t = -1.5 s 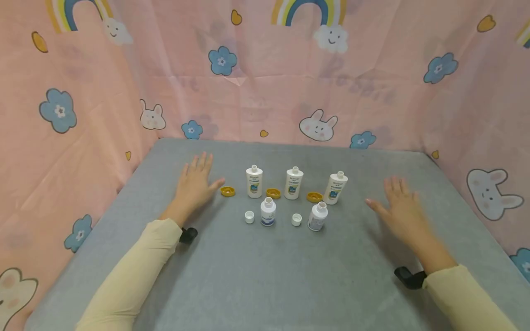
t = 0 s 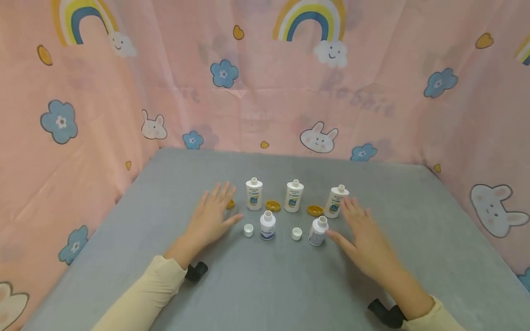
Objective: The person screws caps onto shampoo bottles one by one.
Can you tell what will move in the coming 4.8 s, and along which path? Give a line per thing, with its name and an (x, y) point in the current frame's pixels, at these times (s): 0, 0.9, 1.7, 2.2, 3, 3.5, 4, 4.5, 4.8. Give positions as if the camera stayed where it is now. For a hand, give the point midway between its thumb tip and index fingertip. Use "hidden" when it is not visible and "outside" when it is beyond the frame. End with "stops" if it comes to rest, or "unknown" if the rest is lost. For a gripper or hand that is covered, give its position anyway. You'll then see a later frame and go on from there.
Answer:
small white bottle with blue label: (267, 226) (267, 226) (267, 226) (267, 226) (268, 227) (280, 212) (293, 197) (296, 196) (292, 199)
small white screw cap: (248, 230) (248, 230) (248, 230) (248, 230) (248, 231) (253, 205) (268, 175) (273, 179) (274, 180)
left hand: (247, 200) (257, 213) (262, 224) (261, 228) (259, 231) (265, 205) (278, 178) (284, 179) (283, 181)
right hand: (339, 215) (298, 218) (277, 223) (272, 224) (271, 227) (281, 209) (296, 195) (298, 191) (296, 197)

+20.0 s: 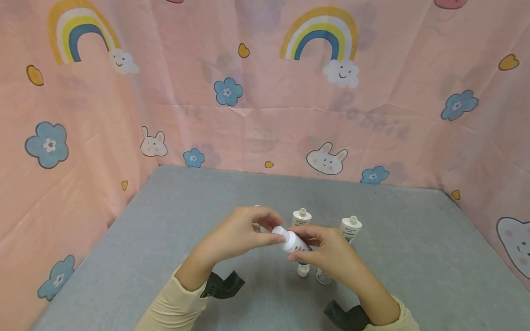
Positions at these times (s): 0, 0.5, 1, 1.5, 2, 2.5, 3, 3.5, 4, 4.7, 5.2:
small white bottle with blue label: (296, 245) (296, 245) (296, 244) (296, 244) (296, 244) (296, 243) (296, 243) (296, 243) (296, 243) (293, 250) (282, 252)

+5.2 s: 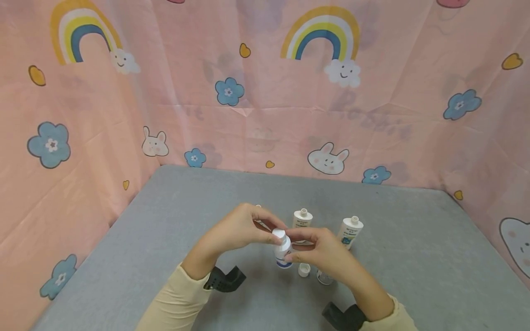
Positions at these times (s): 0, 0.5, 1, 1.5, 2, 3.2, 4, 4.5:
small white bottle with blue label: (283, 252) (277, 255) (271, 254) stops
small white bottle with printed label: (325, 277) (325, 277) (325, 277) (325, 277) (325, 277) (325, 277) (331, 258) (329, 241)
small white screw cap: (304, 269) (304, 269) (304, 269) (304, 269) (304, 269) (304, 269) (308, 264) (295, 235)
left hand: (292, 235) (288, 242) (283, 242) (289, 237) (311, 252) (318, 269) (319, 262) (306, 238)
right hand: (290, 244) (291, 245) (292, 244) (295, 243) (326, 234) (334, 265) (335, 258) (331, 237)

